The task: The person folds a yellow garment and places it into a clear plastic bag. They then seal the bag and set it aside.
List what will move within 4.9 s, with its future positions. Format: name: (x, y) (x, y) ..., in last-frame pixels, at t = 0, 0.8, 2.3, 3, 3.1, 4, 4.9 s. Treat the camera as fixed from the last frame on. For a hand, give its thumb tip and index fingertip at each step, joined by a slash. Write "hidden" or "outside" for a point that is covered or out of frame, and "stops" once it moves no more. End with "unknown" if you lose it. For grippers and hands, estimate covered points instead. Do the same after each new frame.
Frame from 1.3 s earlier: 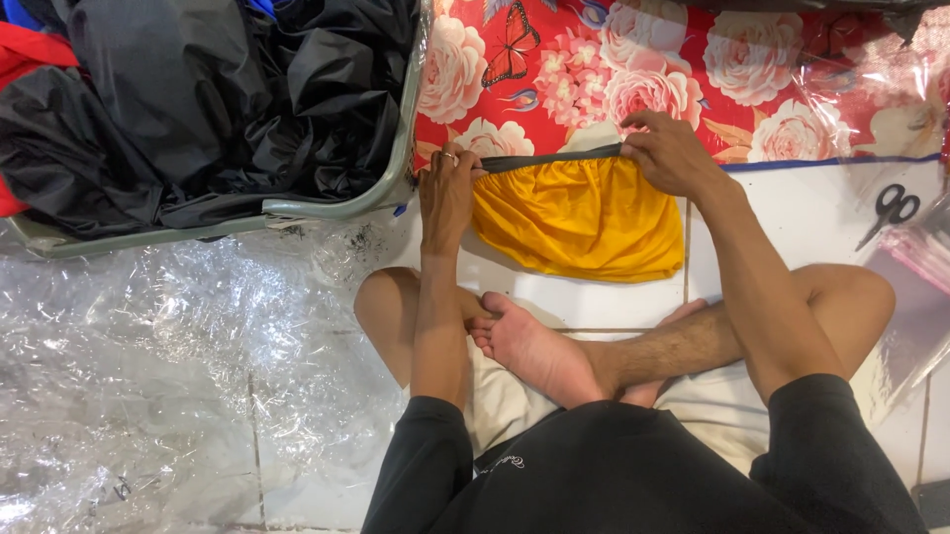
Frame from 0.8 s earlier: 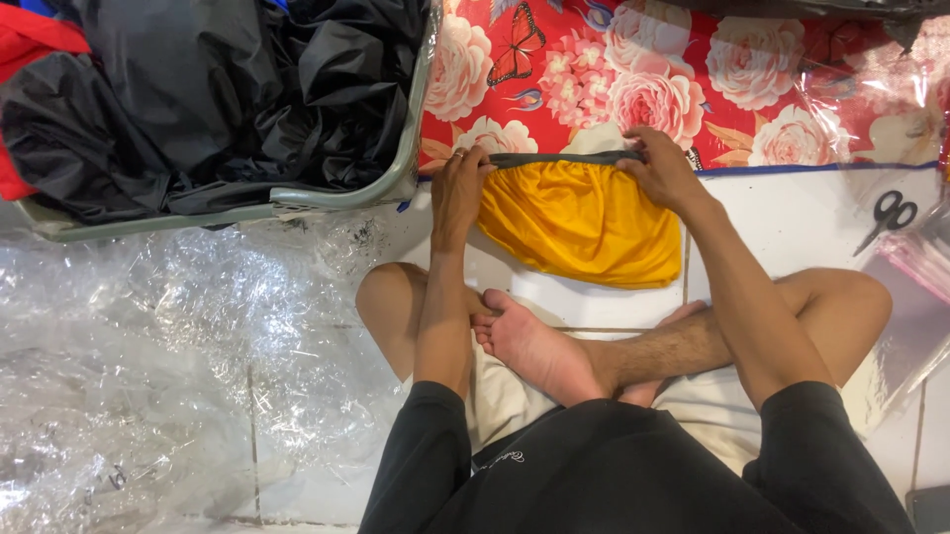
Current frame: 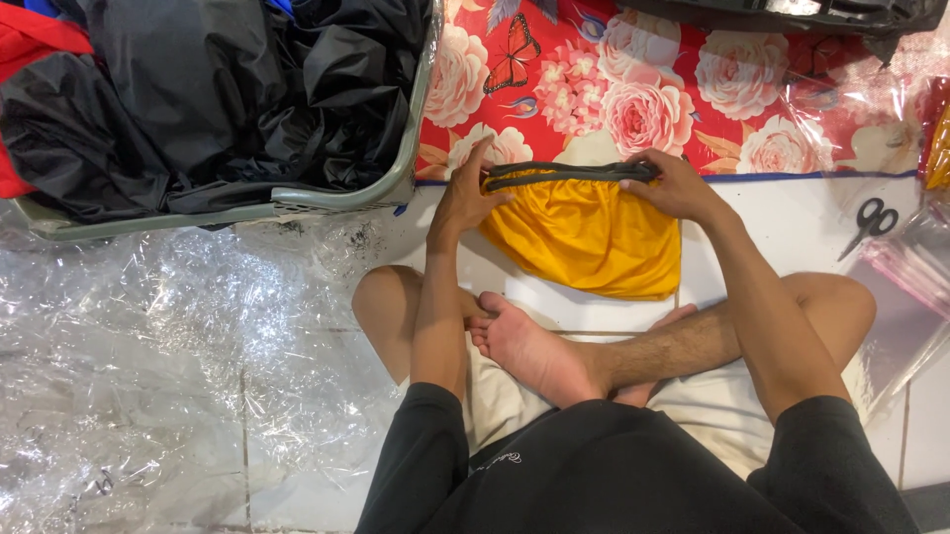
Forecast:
yellow fabric garment with gray trim: (582, 231) (568, 205) (634, 183) (636, 177) (635, 176) (628, 195) (639, 187)
left hand: (511, 195)/(491, 140) (481, 156)/(475, 162) (525, 258)/(563, 212) (562, 246)/(558, 235) (564, 235)/(554, 233) (566, 219)/(551, 215) (590, 164)/(597, 143)
right hand: (628, 187)/(628, 167) (670, 199)/(704, 199) (582, 271)/(568, 234) (578, 220)/(578, 225) (576, 222)/(581, 213) (602, 290)/(613, 225) (647, 193)/(653, 201)

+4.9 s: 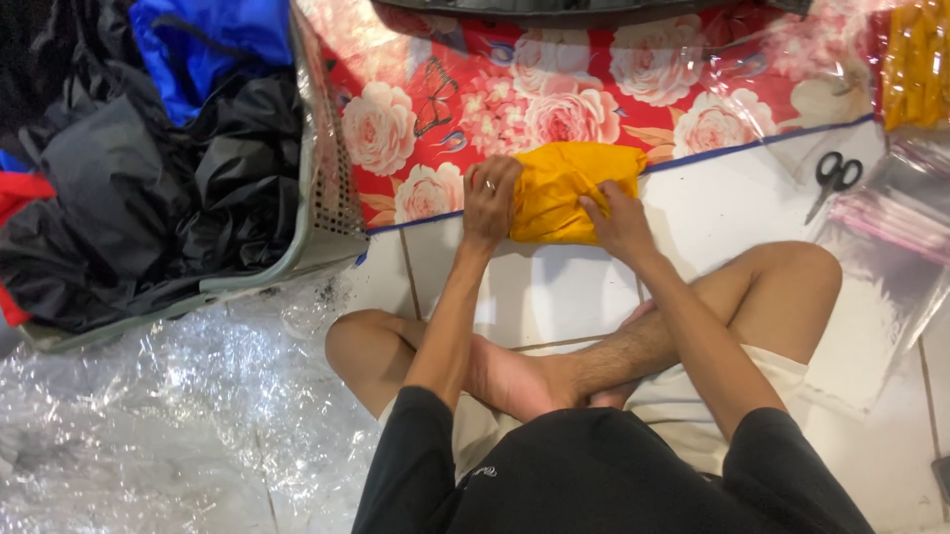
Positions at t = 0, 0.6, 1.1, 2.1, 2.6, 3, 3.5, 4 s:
left hand: (517, 181)/(519, 159) (538, 193)/(545, 163) (524, 198)/(523, 156) (537, 183)/(528, 151) (539, 181)/(529, 148) (539, 183)/(529, 150) (533, 184)/(526, 153) (519, 213)/(514, 182)
right hand: (584, 195)/(595, 200) (531, 207)/(547, 162) (564, 189)/(575, 153) (605, 161)/(598, 141) (632, 169)/(623, 157) (577, 234)/(576, 219) (507, 253)/(544, 190) (542, 249)/(548, 202)

